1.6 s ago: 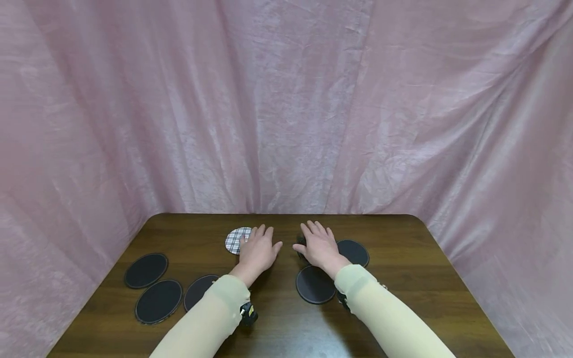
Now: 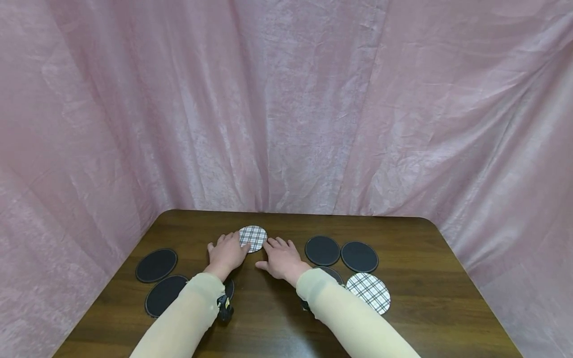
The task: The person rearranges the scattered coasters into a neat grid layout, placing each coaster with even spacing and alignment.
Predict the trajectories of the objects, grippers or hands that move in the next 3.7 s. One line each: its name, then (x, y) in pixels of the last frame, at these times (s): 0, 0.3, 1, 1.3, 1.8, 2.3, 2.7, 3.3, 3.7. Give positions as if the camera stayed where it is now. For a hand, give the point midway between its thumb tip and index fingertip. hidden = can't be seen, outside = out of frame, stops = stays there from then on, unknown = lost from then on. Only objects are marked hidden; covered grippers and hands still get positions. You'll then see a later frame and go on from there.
white plaid round coaster: (252, 239) (252, 238) (257, 242) (261, 244) (260, 244) (260, 245) (258, 245) (265, 238) hidden
right hand: (258, 252) (256, 253) (261, 258) (266, 259) (269, 249) (270, 252) (269, 247) (279, 234) unknown

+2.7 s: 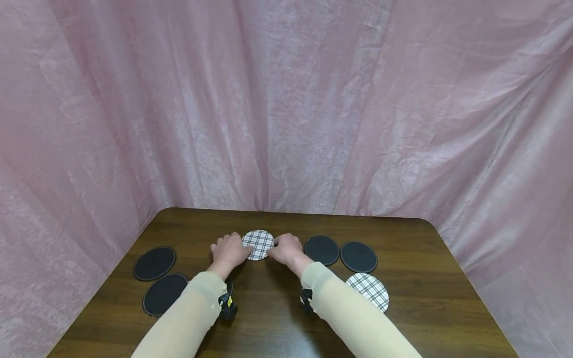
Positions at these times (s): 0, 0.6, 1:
right hand: (268, 247) (279, 233) unknown

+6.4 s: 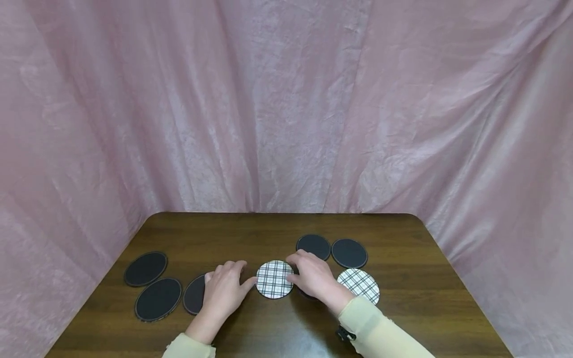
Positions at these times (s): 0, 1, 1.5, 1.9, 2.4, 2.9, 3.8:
left hand: (249, 272) (207, 284) (197, 290) (196, 294) (196, 296) stops
right hand: (284, 269) (242, 272) (229, 277) (225, 280) stops

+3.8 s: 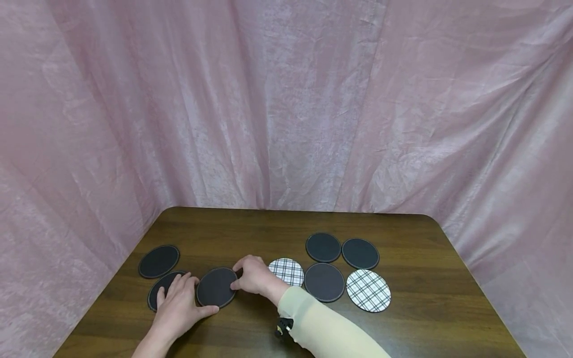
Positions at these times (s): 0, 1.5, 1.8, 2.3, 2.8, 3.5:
dark brown round coaster: (217, 287) (243, 267) (254, 260) (267, 252) (279, 241) (285, 237)
left hand: (208, 294) (228, 273) (239, 266) (252, 257) (266, 246) (273, 241)
right hand: (230, 279) (254, 254) (265, 250) (279, 243) (291, 233) (297, 229)

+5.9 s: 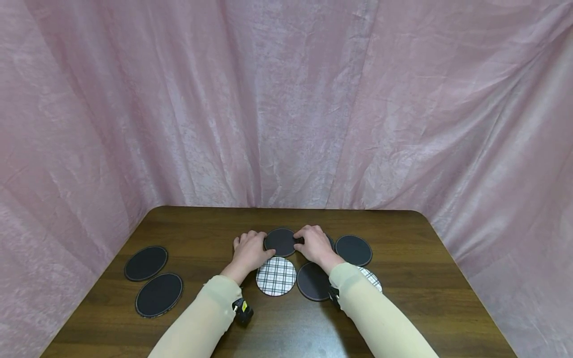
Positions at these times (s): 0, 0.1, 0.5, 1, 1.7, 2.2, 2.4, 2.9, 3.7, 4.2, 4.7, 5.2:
left hand: (268, 243) (268, 243) (268, 243) (268, 243) (265, 240) (253, 241) (248, 244) (225, 249) (183, 271) (166, 279) (155, 287) (151, 292)
right hand: (291, 241) (291, 241) (291, 241) (292, 241) (285, 236) (269, 240) (264, 242) (245, 250) (221, 266) (208, 276) (193, 290) (187, 297)

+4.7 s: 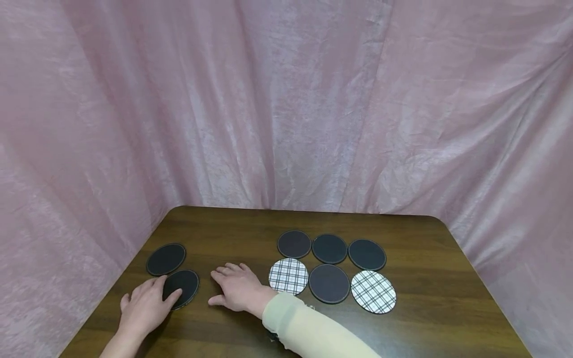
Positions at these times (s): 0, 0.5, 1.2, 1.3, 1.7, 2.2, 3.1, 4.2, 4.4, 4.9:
black round coaster: (179, 288) (178, 289) (193, 287) (195, 286) (195, 286) (196, 286) (198, 285) (208, 277) (212, 275) (229, 265)
left hand: (173, 282) (169, 286) (184, 284) (185, 283) (180, 286) (186, 288) (187, 288) (197, 280) (201, 278) (219, 267)
right hand: (208, 286) (202, 292) (209, 288) (209, 288) (214, 282) (213, 284) (211, 283) (220, 272) (224, 272) (240, 266)

